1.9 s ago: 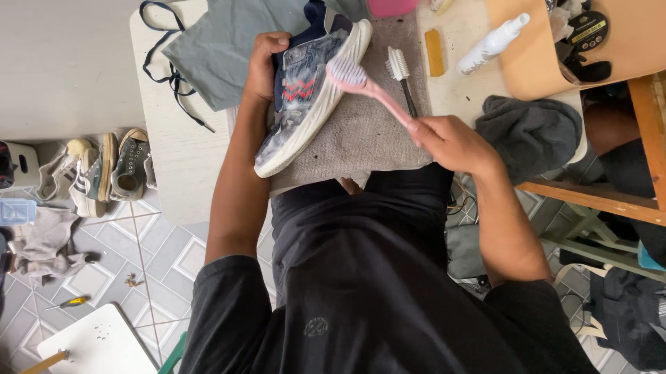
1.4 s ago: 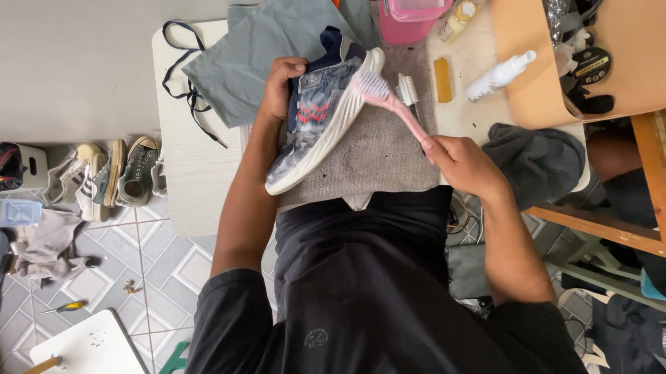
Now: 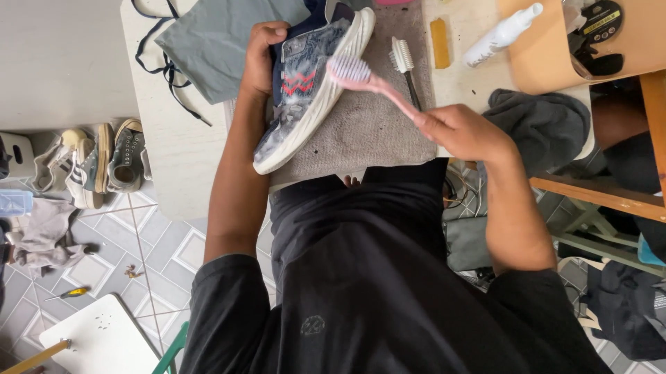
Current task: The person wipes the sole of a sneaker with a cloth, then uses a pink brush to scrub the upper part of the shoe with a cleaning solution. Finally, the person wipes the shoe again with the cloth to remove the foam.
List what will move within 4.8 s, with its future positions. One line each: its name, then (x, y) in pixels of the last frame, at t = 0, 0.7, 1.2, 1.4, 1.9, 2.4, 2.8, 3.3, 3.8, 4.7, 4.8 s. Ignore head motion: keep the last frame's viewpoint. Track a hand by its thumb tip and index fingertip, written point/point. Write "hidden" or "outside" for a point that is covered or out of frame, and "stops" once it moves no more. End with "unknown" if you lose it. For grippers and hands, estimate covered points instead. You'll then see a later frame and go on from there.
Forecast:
pink long-handled brush: (383, 88) (387, 88) (383, 97) (389, 79) (412, 41) outside outside (379, 60) (386, 50) (365, 84) (359, 97)
left hand: (285, 35)/(265, 43) (286, 33)/(268, 44) (287, 38)/(273, 47) (289, 41)/(282, 52) (287, 44)/(287, 53) (289, 43)/(300, 45) (283, 47)/(300, 38) (289, 50)/(305, 42) (289, 49)/(308, 39) stops
right hand: (417, 116)/(435, 141) (422, 110)/(441, 135) (417, 109)/(437, 137) (419, 103)/(432, 136) (436, 81)/(447, 117) (449, 12)/(455, 53) (445, 42)/(442, 82) (396, 102)/(416, 132) (404, 94)/(425, 126) (397, 102)/(419, 131) (394, 114)/(414, 145)

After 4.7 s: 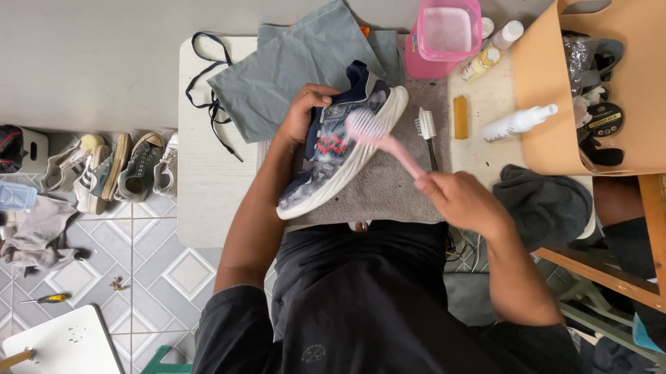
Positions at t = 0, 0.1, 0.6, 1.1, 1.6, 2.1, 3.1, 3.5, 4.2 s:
navy sneaker with red zigzags: (338, 140) (338, 142) (339, 142) (338, 142) (344, 145) (349, 152) (358, 167) (359, 160) (358, 161)
pink long-handled brush: (394, 148) (389, 159) (413, 143) (403, 127) (477, 62) (421, 124) (385, 169) (381, 183) (484, 85)
left hand: (329, 104)/(348, 94) (329, 105)/(349, 96) (328, 107)/(348, 97) (328, 97)/(345, 101) (327, 87)/(348, 103) (317, 79)/(354, 102) (322, 99)/(380, 123) (323, 99)/(381, 123) (357, 117)/(368, 121)
right hand: (423, 169)/(439, 196) (419, 179)/(434, 209) (438, 160)/(449, 192) (419, 157)/(434, 187) (474, 101)/(468, 131) (454, 144)/(451, 172) (427, 182)/(455, 206) (426, 186)/(448, 211) (480, 123)/(466, 142)

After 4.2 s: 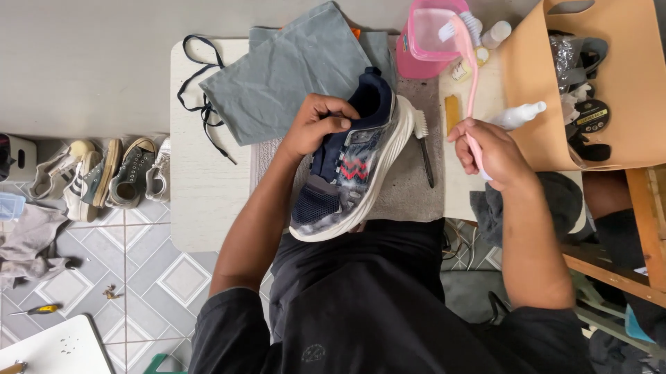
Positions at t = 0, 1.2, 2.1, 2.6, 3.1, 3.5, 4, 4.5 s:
navy sneaker with red zigzags: (352, 160) (324, 137) (339, 140) (314, 162) (342, 135) (322, 148) (340, 138) (328, 140)
pink long-handled brush: (473, 83) (439, 90) stops
dark gray cloth: (549, 206) (549, 206) (579, 247) (369, 118) (354, 198) (385, 133) (355, 196) (358, 147)
left hand: (350, 116)/(361, 120) (298, 91)/(313, 92) (325, 93)/(329, 98) (326, 96)/(320, 105) (339, 98)/(330, 112) (323, 82)/(320, 104) (328, 82)/(329, 108) (340, 102)/(329, 111)
right hand: (471, 121)/(458, 140) (460, 174)/(473, 154) (602, 256)/(618, 199) (355, 159)/(349, 133) (399, 219)/(371, 224) (376, 168)/(368, 132) (388, 210)/(379, 211) (349, 176)/(362, 140)

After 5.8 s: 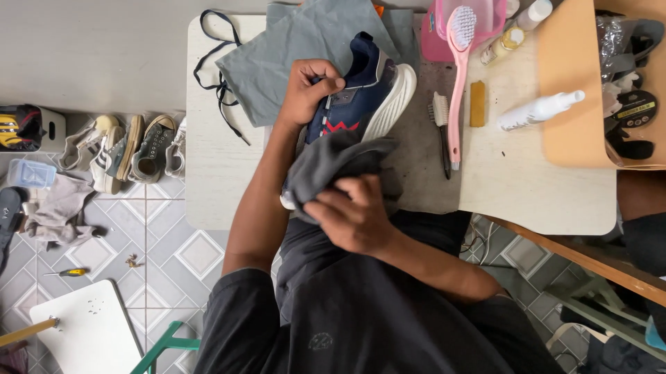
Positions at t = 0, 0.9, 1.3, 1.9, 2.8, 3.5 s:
navy sneaker with red zigzags: (352, 114) (351, 117) (342, 105) (344, 130) (336, 108) (335, 118)
dark gray cloth: (336, 168) (312, 183) (384, 149) (365, 240) (535, 186) (484, 238)
left hand: (343, 82)/(338, 93) (341, 80)/(335, 92) (337, 80)/(329, 90) (338, 85)/(331, 92) (365, 110)/(351, 85) (424, 262)/(452, 221)
right hand: (324, 205)/(313, 198) (303, 223)/(276, 213) (427, 155)/(444, 119) (404, 222)/(389, 213) (538, 201)/(551, 181) (549, 234)/(552, 224)

